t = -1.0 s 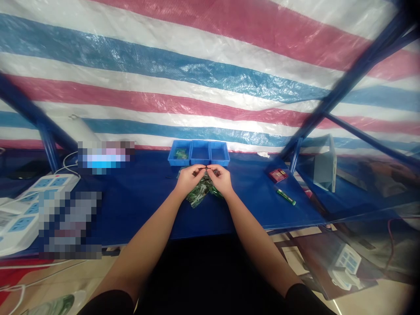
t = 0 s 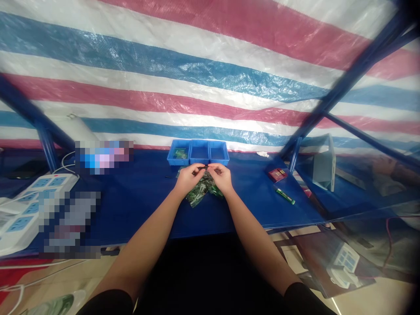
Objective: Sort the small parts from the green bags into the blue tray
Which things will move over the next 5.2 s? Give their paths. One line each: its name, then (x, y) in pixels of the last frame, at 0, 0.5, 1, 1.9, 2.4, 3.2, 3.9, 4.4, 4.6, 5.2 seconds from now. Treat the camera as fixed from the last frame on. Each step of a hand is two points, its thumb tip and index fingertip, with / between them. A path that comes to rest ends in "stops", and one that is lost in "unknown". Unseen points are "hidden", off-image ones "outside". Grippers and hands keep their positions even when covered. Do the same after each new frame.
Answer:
right hand: (210, 168)/(209, 166) (225, 161)/(223, 160) (227, 161)/(225, 157) (227, 170)/(224, 167) (224, 171)/(222, 166) (209, 169)/(211, 165) (206, 173)/(206, 165) (206, 171)/(206, 167) (208, 170)/(206, 167) (209, 168)/(207, 166)

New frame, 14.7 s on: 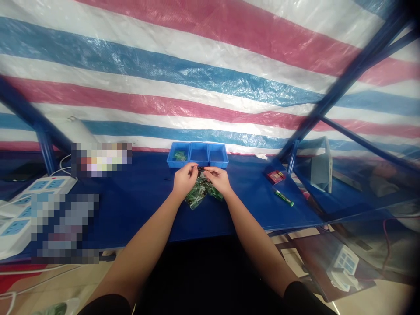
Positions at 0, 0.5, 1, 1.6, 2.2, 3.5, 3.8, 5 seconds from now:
small green circuit board in a clear bag: hidden (207, 174) (205, 173) (207, 168) stops
small black electronic component: (198, 165) (199, 153) stops
left hand: (196, 168)/(198, 166) (197, 169)/(198, 167) (198, 170)/(200, 168) (206, 165)/(207, 166) (202, 168)/(200, 167) (202, 171)/(201, 171) (202, 171)/(199, 167) (200, 168)/(200, 167)
right hand: (204, 172)/(204, 169) (217, 167)/(214, 165) (207, 178)/(208, 171) (212, 165)/(213, 159) (212, 169)/(212, 165) (209, 171)/(209, 168) (210, 170)/(210, 166) (213, 166)/(210, 165)

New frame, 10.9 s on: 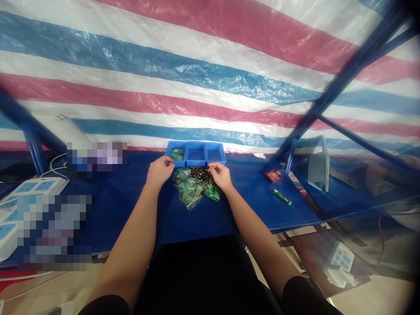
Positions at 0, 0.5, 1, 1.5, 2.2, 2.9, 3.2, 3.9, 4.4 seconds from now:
small black electronic component: hidden (166, 177) (203, 167) stops
left hand: (173, 165)/(173, 163) (169, 178)/(168, 178) (204, 170)/(204, 169) (202, 172)/(202, 170) stops
right hand: (211, 166)/(208, 165) (211, 166)/(209, 165) (205, 172)/(203, 167) stops

